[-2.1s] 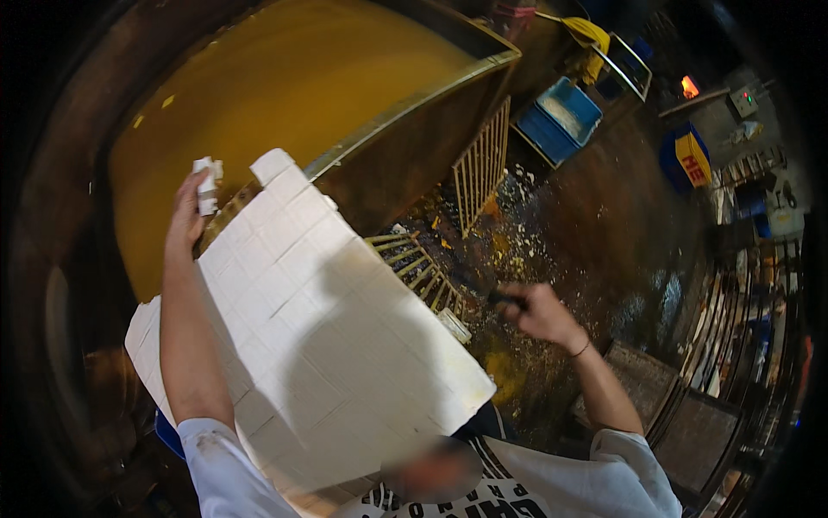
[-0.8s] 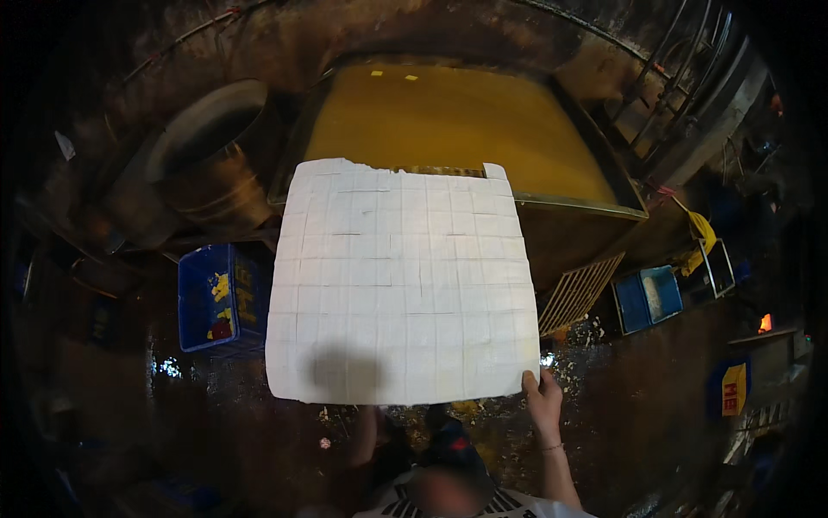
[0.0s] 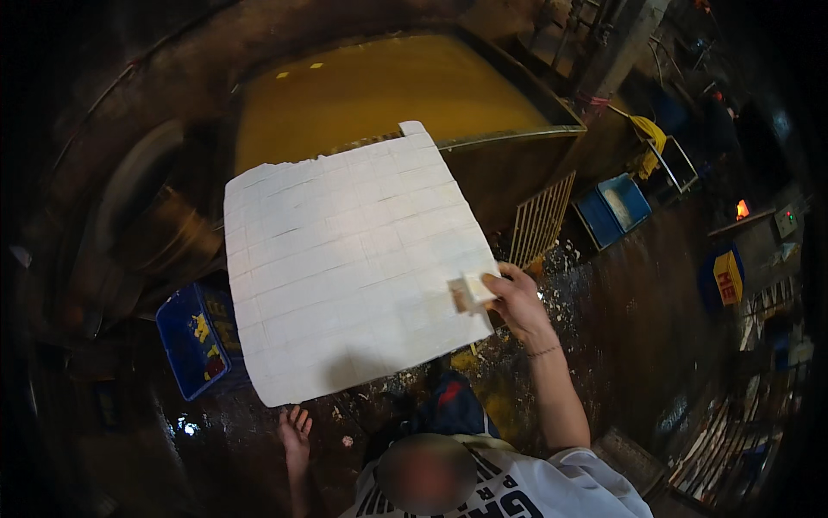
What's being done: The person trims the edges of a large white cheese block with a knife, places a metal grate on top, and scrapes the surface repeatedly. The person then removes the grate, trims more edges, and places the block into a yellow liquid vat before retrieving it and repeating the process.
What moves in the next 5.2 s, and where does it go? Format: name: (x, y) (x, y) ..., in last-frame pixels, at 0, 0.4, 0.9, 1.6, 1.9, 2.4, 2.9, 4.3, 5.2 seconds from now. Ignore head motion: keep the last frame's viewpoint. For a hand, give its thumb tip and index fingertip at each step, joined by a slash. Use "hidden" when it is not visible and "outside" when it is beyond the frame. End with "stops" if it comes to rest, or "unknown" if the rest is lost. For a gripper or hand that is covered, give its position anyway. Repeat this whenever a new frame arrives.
black-handled knife: hidden (510, 279) (539, 155) (304, 160) (306, 147) (327, 152) (340, 135) (565, 284) (501, 305)
small square cheese piece: (479, 287) (442, 278) stops
handful of white cheese trimmings: hidden hidden (287, 161) (286, 172) (293, 170) (293, 167) (319, 162) (286, 166) (244, 440)
left hand: (280, 412)/(285, 407) (189, 396)/(184, 392) (238, 208)/(229, 199) (287, 146)/(291, 154) (295, 155)/(299, 162) (295, 164)/(303, 158) (317, 167)/(318, 163) (299, 167)/(303, 160) (215, 429)/(224, 423)
right hand: (493, 277)/(495, 268) (508, 285)/(513, 266) (550, 179)/(544, 173) (326, 152)/(314, 147) (330, 142)/(322, 136) (353, 141)/(344, 138) (365, 132)/(355, 125) (576, 303)/(576, 297) (517, 318)/(516, 307)

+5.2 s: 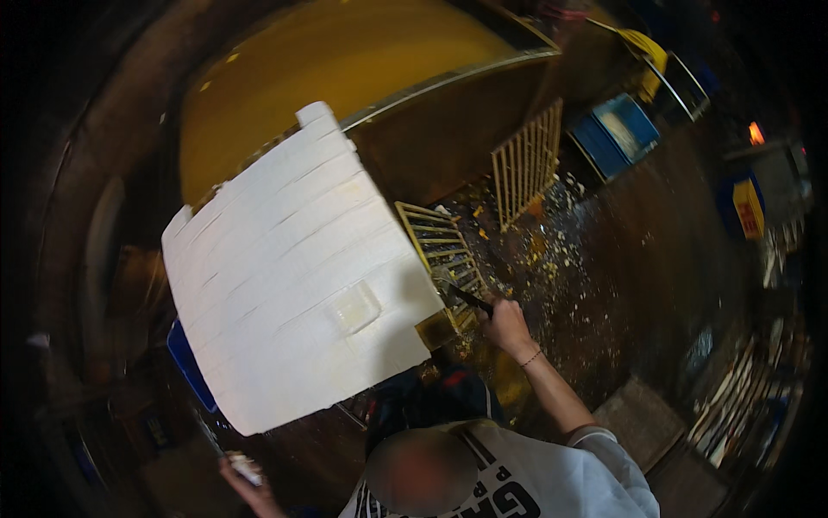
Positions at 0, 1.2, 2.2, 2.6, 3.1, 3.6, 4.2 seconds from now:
white scored cheese slab: (298, 265) (291, 269) (266, 164) (278, 152) (316, 121) (323, 76) hidden
brown wooden board: hidden hidden (250, 170) (260, 156) (302, 142) (297, 85) (214, 121)
small square cheese piece: (353, 308) (353, 316) (290, 127) (296, 111) (330, 80) (298, 58) hidden
left hand: (224, 461)/(230, 453) (245, 416)/(249, 397) (185, 282)/(194, 264) (191, 254)/(200, 237) (213, 284)/(189, 287) (242, 308)/(217, 306) (244, 322)/(221, 318)
right hand: (484, 310)/(485, 294) (448, 307)/(429, 300) (383, 146)/(373, 139) (379, 122)/(371, 119) (362, 74)/(359, 73) (289, 41)/(297, 39) (217, 164)/(214, 137)

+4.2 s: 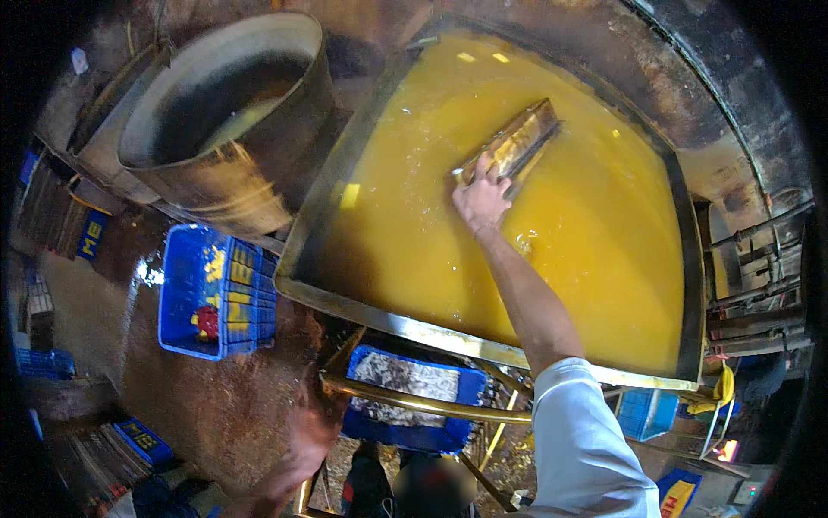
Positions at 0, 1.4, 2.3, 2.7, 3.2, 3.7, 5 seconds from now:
brown wooden board: (508, 146) outside outside hidden outside hidden hidden
left hand: (342, 402)/(313, 370) (323, 403)/(291, 369) outside outside unknown
right hand: (456, 184)/(484, 155) outside outside outside outside unknown

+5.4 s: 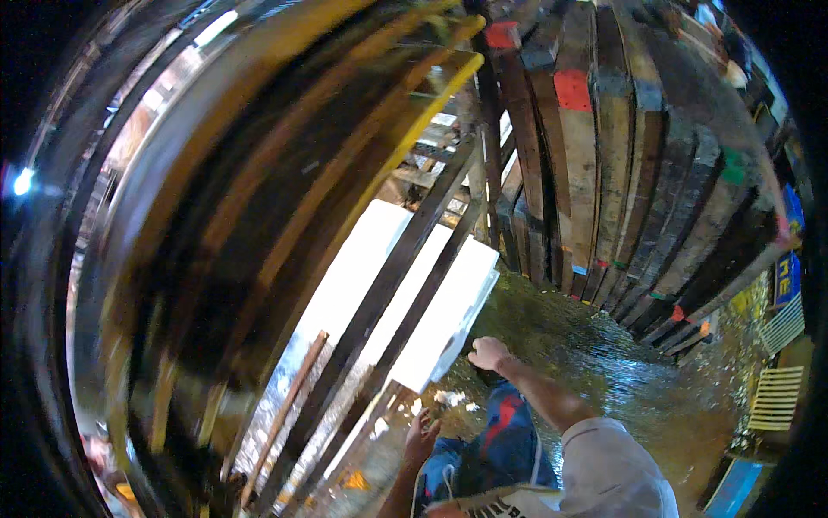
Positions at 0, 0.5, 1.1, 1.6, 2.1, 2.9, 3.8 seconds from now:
white scored cheese slab: (437, 308) (434, 291) (439, 310) (444, 325) (546, 443) hidden hidden
left hand: (437, 421)/(426, 409) (392, 360)/(371, 349) (395, 358)/(375, 352) (370, 379)/(367, 377) (449, 412)/(445, 399) (785, 330)/(775, 333) unknown
right hand: (469, 354)/(475, 348) (434, 279)/(435, 258) (418, 218)/(426, 216) (471, 268)/(481, 272) (610, 441)/(611, 436) unknown

